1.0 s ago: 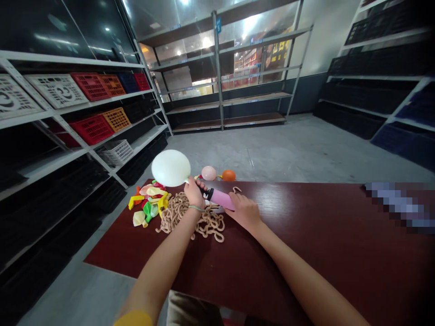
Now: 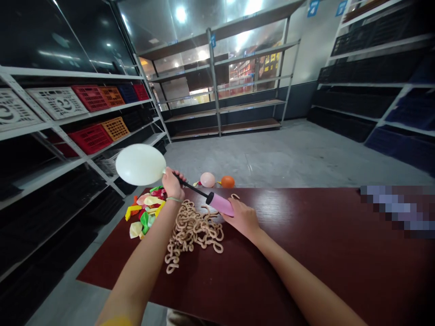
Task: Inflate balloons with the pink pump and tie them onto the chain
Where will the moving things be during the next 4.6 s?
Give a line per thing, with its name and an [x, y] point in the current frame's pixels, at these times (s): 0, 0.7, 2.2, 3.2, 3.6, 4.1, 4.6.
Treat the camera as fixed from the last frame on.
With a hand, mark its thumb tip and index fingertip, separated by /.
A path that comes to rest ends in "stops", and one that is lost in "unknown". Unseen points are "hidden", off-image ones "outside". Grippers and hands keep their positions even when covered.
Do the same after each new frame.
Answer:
white balloon: [141, 165] [141, 157] hidden [138, 178] [167, 175] [133, 151] [156, 186]

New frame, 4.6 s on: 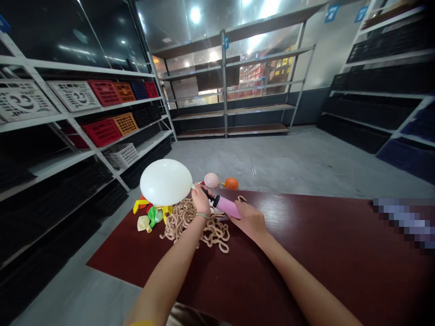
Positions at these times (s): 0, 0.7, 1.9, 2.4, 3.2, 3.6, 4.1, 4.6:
white balloon: [167, 182] [169, 187] [134, 184] [171, 169] [167, 172] [192, 171] [205, 176] [222, 181]
pink hand pump: [228, 206] [233, 206] [232, 207] [229, 207] [229, 217] stops
left hand: [196, 181]/[202, 188] [200, 187]/[205, 190] [172, 187]/[178, 192] [188, 193]/[192, 200] [188, 193]/[192, 201] [195, 197]/[195, 209] [203, 203]/[204, 210] [207, 204]/[207, 207]
right hand: [233, 213]/[235, 203] [235, 212]/[238, 200] [235, 213]/[237, 201] [233, 213]/[235, 201] [230, 221]/[232, 208] [233, 218]/[232, 205] [210, 204]/[187, 203] [213, 200]/[202, 195]

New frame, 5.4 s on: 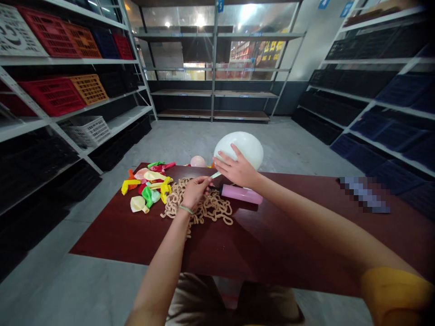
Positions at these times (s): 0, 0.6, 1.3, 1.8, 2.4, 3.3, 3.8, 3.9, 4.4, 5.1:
white balloon: [239, 154] [219, 160] [224, 162] [220, 162] [208, 160] [203, 154] [216, 159] [209, 159] [202, 148] [209, 163]
tan elastic band: hidden hidden [242, 200] [205, 163] [204, 171] [204, 172] [205, 178] [208, 175] [208, 173] [205, 166]
left hand: [213, 178]/[213, 182] [209, 178]/[210, 183] [211, 178]/[212, 181] [211, 180]/[212, 182] [203, 175]/[204, 175] [200, 172]/[203, 174] [199, 172]/[201, 179] [199, 172]/[201, 178] [198, 177]/[198, 174] [202, 174]/[203, 173]
right hand: [225, 172]/[211, 170] [224, 202]/[224, 201] [240, 188]/[233, 187] [206, 148]/[204, 150] [210, 169]/[209, 172] [207, 185]/[209, 181] [210, 186]/[208, 187] [214, 181]/[212, 183] [218, 174]/[217, 177] [216, 162]/[213, 164]

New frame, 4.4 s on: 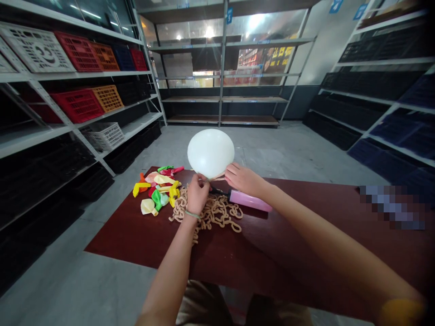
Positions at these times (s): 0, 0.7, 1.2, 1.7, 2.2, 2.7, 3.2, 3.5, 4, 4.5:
white balloon: [211, 153] [217, 168] [218, 166] [225, 167] [231, 166] [231, 165] [231, 166] [230, 166] [225, 167] [225, 167]
tan elastic band: [216, 178] [214, 171] [221, 178] [218, 185] [223, 186] [225, 191] [227, 199] [227, 200] [226, 193] [228, 194]
left hand: [207, 182]/[207, 179] [210, 180]/[212, 178] [217, 183]/[219, 187] [218, 183]/[221, 192] [224, 183]/[228, 190] [228, 188]/[225, 190] [232, 196]/[231, 196] [233, 197]/[232, 197] [226, 193]/[224, 193] [226, 193]/[227, 188]
right hand: [226, 179]/[226, 182] [224, 167]/[222, 169] [217, 171]/[225, 175] [213, 170]/[218, 177] [238, 180]/[236, 183] [241, 189]/[238, 191] [237, 192]/[233, 192] [237, 192]/[233, 193] [234, 195]/[232, 199] [236, 194]/[233, 198]

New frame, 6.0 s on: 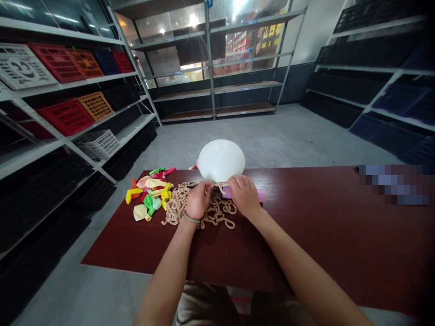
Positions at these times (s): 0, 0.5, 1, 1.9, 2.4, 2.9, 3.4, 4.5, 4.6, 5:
white balloon: [221, 162] [220, 162] [212, 163] [215, 163] [204, 144] hidden hidden hidden hidden hidden
tan elastic band: [221, 186] [221, 186] [223, 187] [217, 180] [215, 159] hidden hidden hidden hidden hidden
yellow balloon: [166, 194] [166, 194] [166, 194] [166, 194] [166, 194] [166, 194] [167, 192] [201, 189] [201, 191] [197, 190]
left hand: [212, 187]/[211, 186] [213, 188]/[214, 187] [217, 190]/[218, 190] [210, 183]/[210, 184] [214, 170]/[207, 159] [177, 196]/[180, 192] [170, 196]/[167, 195] [195, 176]/[196, 178] [195, 178]/[196, 180] [192, 176]/[194, 179]
right hand: [230, 185]/[226, 184] [228, 187]/[226, 185] [226, 186]/[227, 186] [231, 186]/[230, 183] [230, 187]/[229, 185] [212, 205]/[209, 202] [210, 208]/[206, 204] [240, 191]/[235, 178] [240, 193]/[235, 180] [242, 194]/[241, 179]

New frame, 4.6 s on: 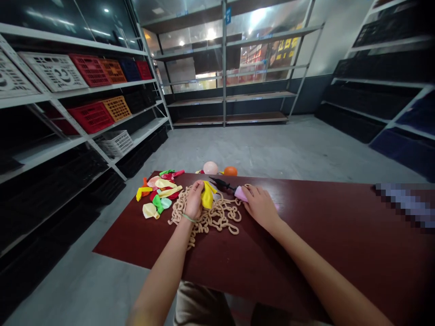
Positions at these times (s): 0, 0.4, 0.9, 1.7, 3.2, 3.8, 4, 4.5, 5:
pink hand pump: [243, 195] [248, 195] [250, 195] [251, 195] [249, 196] [259, 194] [261, 193] [260, 192] [256, 194]
left hand: [204, 182]/[204, 184] [200, 180]/[202, 183] [194, 178]/[195, 181] [206, 185]/[199, 185] [198, 180]/[199, 180] [204, 183]/[204, 185] [207, 186]/[208, 186] [213, 191]/[213, 190] [217, 192]/[214, 185]
right hand: [246, 201]/[241, 188] [248, 202]/[248, 187] [248, 201]/[249, 186] [249, 200]/[251, 186] [248, 202]/[248, 186] [257, 199]/[253, 185] [260, 197]/[255, 184] [260, 198]/[253, 185] [255, 200]/[249, 187]

